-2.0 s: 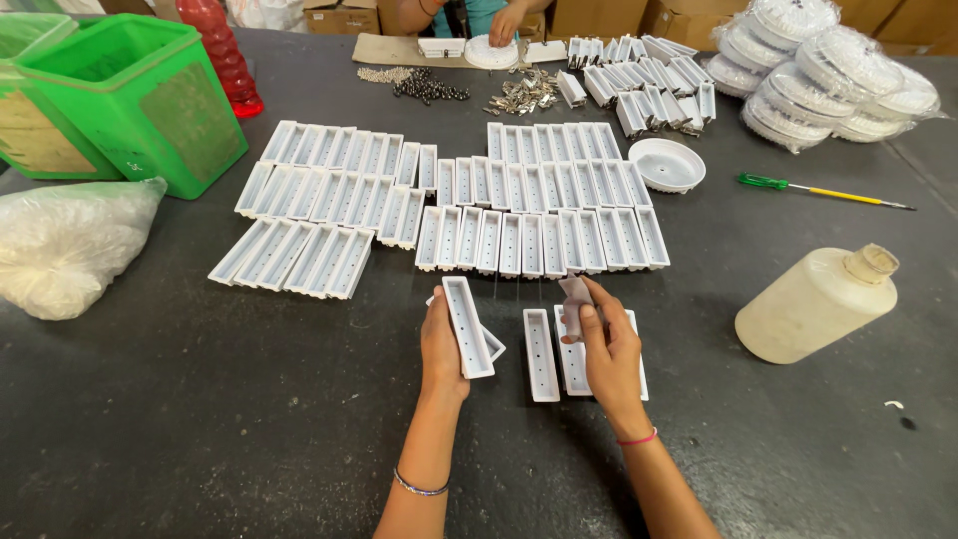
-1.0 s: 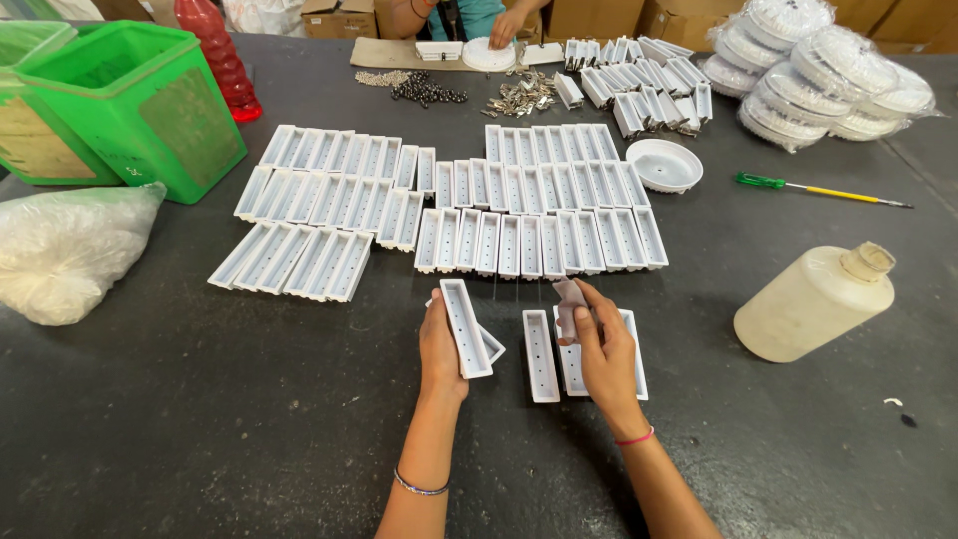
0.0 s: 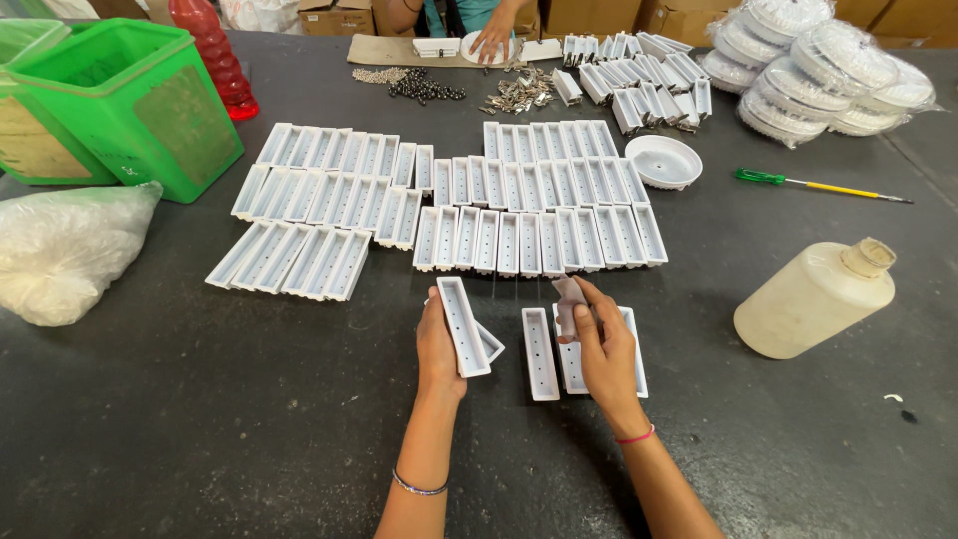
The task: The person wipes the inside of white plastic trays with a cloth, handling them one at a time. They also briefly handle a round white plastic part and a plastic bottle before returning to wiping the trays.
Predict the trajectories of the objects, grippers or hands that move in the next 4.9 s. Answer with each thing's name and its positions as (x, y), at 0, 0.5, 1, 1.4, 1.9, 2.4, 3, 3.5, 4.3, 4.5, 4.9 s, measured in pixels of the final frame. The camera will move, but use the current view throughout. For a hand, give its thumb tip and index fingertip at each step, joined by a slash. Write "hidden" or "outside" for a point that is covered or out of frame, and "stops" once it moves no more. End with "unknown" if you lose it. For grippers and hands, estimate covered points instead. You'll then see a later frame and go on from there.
white rectangular plastic tray: (463, 326) (461, 326) (464, 325) (464, 325) (469, 324) (492, 331) (502, 339) (498, 349) (490, 343) (477, 324) (495, 346)
small grey cloth: (569, 307) (568, 306) (571, 305) (568, 305) (564, 308) (555, 334) (474, 317) (476, 309) (475, 304) (459, 377) (485, 311)
left hand: (431, 294)/(454, 295) (430, 292)/(453, 297) (433, 293)/(456, 295) (432, 292)/(455, 294) (440, 288)/(463, 293) (469, 286)/(494, 282) (477, 295)/(496, 284) (477, 293)/(496, 282) (465, 290)/(497, 283) (448, 285)/(478, 280) (469, 291)/(499, 286)
right hand: (580, 307)/(575, 279) (580, 307)/(574, 279) (582, 306)/(576, 278) (580, 306)/(575, 279) (576, 309)/(573, 283) (567, 338)/(560, 313) (493, 346)/(471, 326) (499, 329)/(474, 312) (494, 320)/(478, 295) (484, 381)/(464, 356) (502, 323)/(485, 303)

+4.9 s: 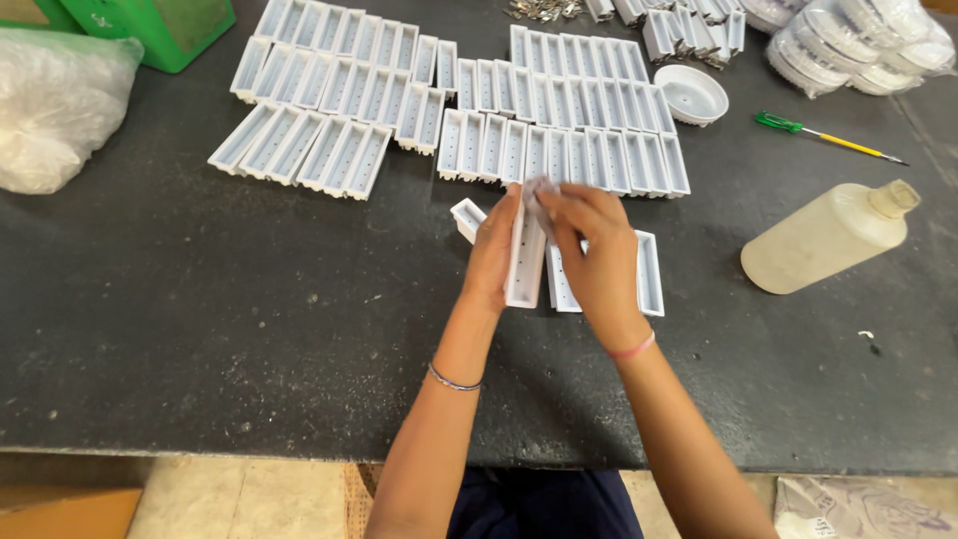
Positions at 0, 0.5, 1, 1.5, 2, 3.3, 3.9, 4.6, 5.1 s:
white rectangular plastic tray: (527, 250) (490, 222) (506, 230) (522, 243) (524, 243) (497, 232) (526, 231) (515, 218) (505, 227)
small grey cloth: (539, 205) (534, 289) (525, 257) (539, 188) (546, 191) (519, 268) (580, 223) (536, 255) (580, 308)
left hand: (509, 192)/(536, 192) (456, 183)/(482, 181) (468, 183)/(500, 191) (497, 191)/(519, 184) (507, 193)/(524, 187) (465, 183)/(493, 189) (493, 189)/(518, 179) (489, 192)/(494, 165) (457, 196)/(491, 182)
right hand: (553, 220)/(542, 197) (543, 303)/(538, 278) (541, 270)/(534, 244) (536, 189)/(536, 166) (547, 186)/(545, 167) (534, 290)/(519, 269) (584, 225)/(585, 200) (540, 258)/(540, 237) (583, 305)/(579, 284)

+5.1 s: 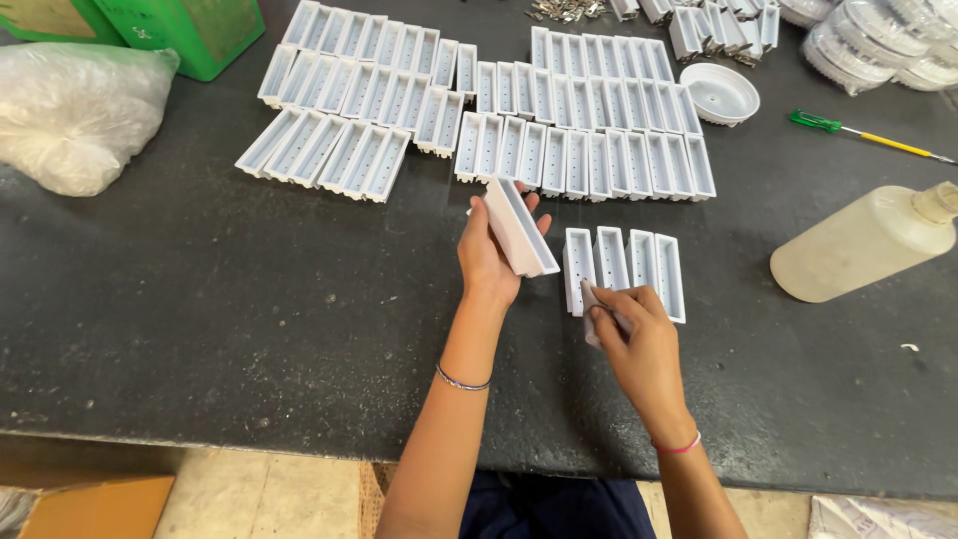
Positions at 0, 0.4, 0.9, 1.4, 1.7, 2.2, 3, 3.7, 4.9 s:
white rectangular plastic tray: (519, 229) (518, 232) (523, 236) (533, 252) (525, 247) (488, 233) (430, 243) (427, 176) (412, 177)
small grey cloth: (594, 313) (593, 309) (599, 266) (555, 213) (536, 248) (626, 256) (715, 224) (720, 225) (705, 229)
left hand: (471, 198)/(506, 184) (499, 193)/(515, 194) (504, 196)/(533, 188) (525, 205)/(561, 192) (514, 198)/(549, 181) (471, 189)/(499, 172) (429, 205)/(401, 190) (423, 205)/(419, 192) (509, 225)/(478, 232)
right hand: (597, 310)/(594, 288) (597, 306)/(595, 283) (605, 267)/(604, 248) (559, 225)/(561, 193) (540, 274)/(534, 242) (638, 268)/(629, 254) (722, 232)/(724, 217) (725, 228)/(729, 214) (711, 233)/(715, 219)

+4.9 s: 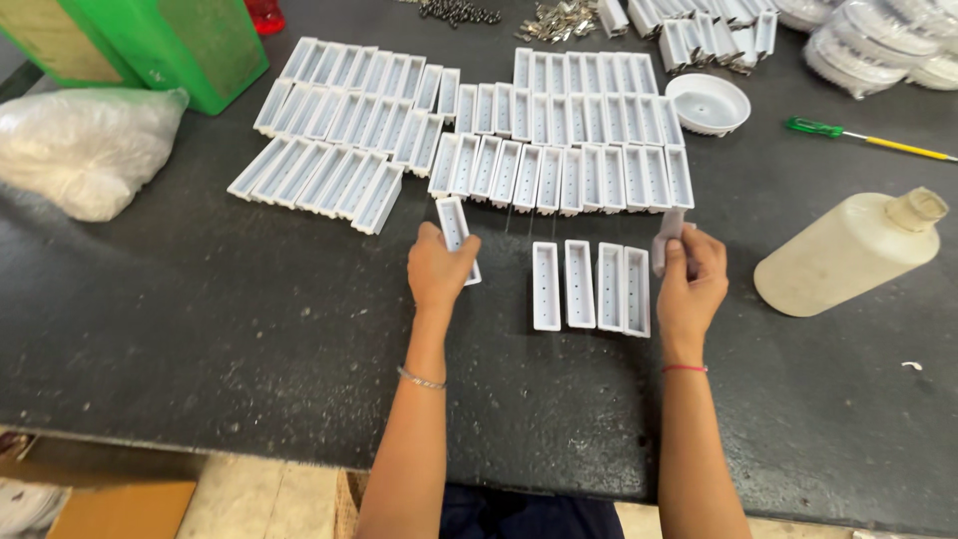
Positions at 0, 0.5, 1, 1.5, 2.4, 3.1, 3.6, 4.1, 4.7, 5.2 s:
white rectangular plastic tray: (458, 240) (457, 221) (475, 226) (522, 247) (526, 253) (512, 247) (495, 247) (496, 248) (486, 248) (491, 255)
small grey cloth: (668, 240) (660, 242) (650, 242) (600, 249) (535, 267) (505, 286) (483, 299) (556, 216) (481, 283) (532, 209)
left hand: (475, 239)/(447, 246) (450, 219)/(489, 204) (462, 215)/(502, 197) (511, 228)/(546, 218) (513, 231)/(538, 223) (507, 228)/(538, 229) (494, 218)/(530, 223) (505, 222)/(524, 199) (503, 224)/(519, 207) (498, 219)/(521, 205)
right hand: (674, 244)/(678, 229) (668, 246)/(669, 230) (658, 246)/(657, 231) (607, 254)/(606, 235) (543, 289)/(540, 270) (519, 294)/(513, 273) (503, 321)/(487, 302) (568, 221)/(561, 196) (508, 305)/(486, 286) (549, 224)/(534, 206)

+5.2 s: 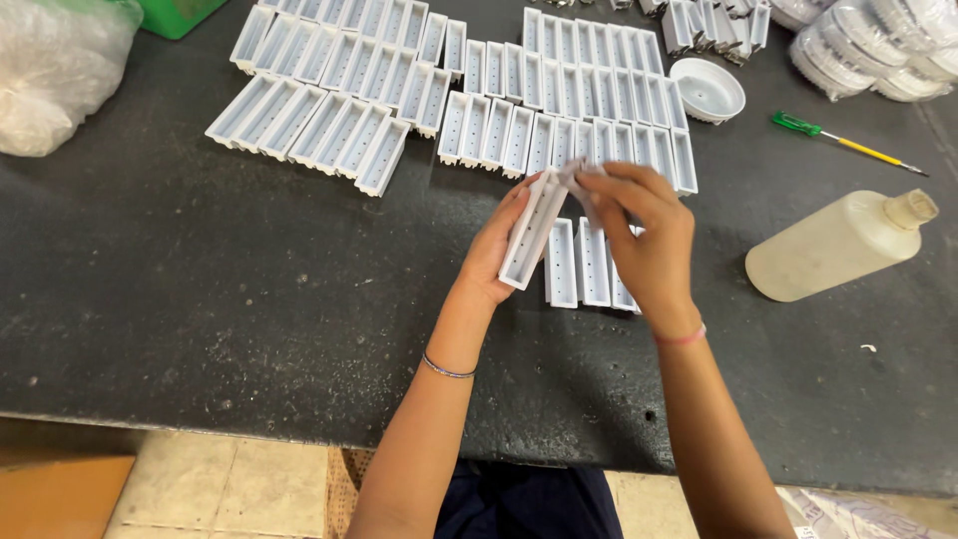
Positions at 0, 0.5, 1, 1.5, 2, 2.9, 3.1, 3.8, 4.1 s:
white rectangular plastic tray: (533, 229) (529, 220) (508, 212) (532, 216) (528, 214) (489, 196) (487, 199) (487, 203) (497, 219)
small grey cloth: (579, 184) (522, 243) (551, 283) (534, 168) (539, 182) (542, 317) (540, 318) (547, 317) (573, 233)
left hand: (522, 191)/(544, 178) (509, 189)/(528, 175) (487, 181)/(505, 165) (512, 184)/(515, 152) (508, 185)/(519, 153) (450, 171)/(464, 139) (447, 171)/(466, 141) (483, 190)/(479, 161) (483, 189)/(511, 162)
right hand: (595, 201)/(584, 181) (537, 253)/(530, 234) (560, 285)/(553, 265) (540, 184)/(544, 153) (537, 207)/(540, 176) (547, 316)/(541, 298) (545, 317)/(539, 299) (554, 314)/(550, 294) (582, 240)/(579, 214)

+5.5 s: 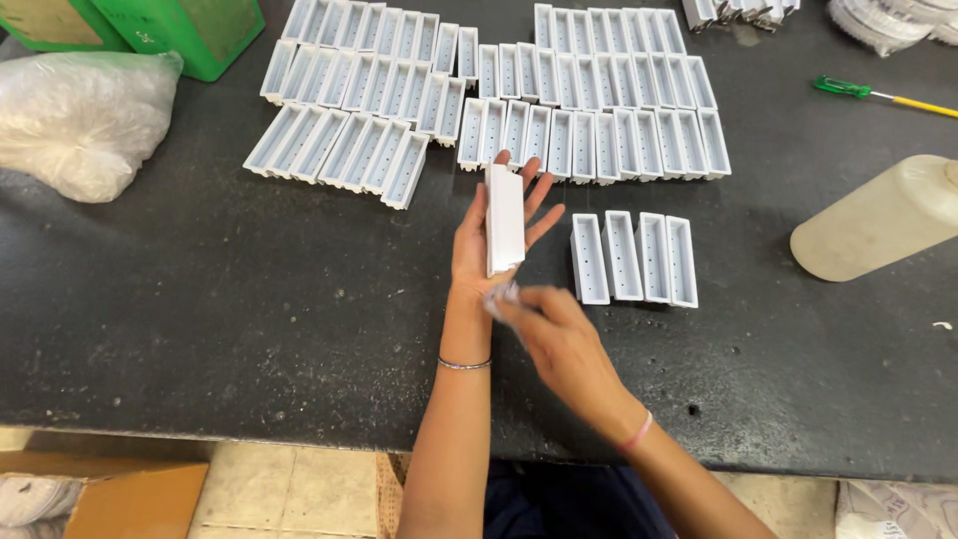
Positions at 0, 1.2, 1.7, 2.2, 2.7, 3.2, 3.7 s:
white rectangular plastic tray: (504, 220) hidden hidden (403, 223) (426, 189) (436, 172) (432, 176)
small grey cloth: (501, 299) (705, 207) (700, 209) (703, 208) (720, 213) (719, 213) (708, 209)
right hand: (515, 327)/(499, 298) (709, 218)/(716, 196) (703, 222)/(710, 197) (704, 225)/(713, 210) (726, 216)/(727, 199) (728, 221)/(731, 202) (711, 224)/(718, 206)

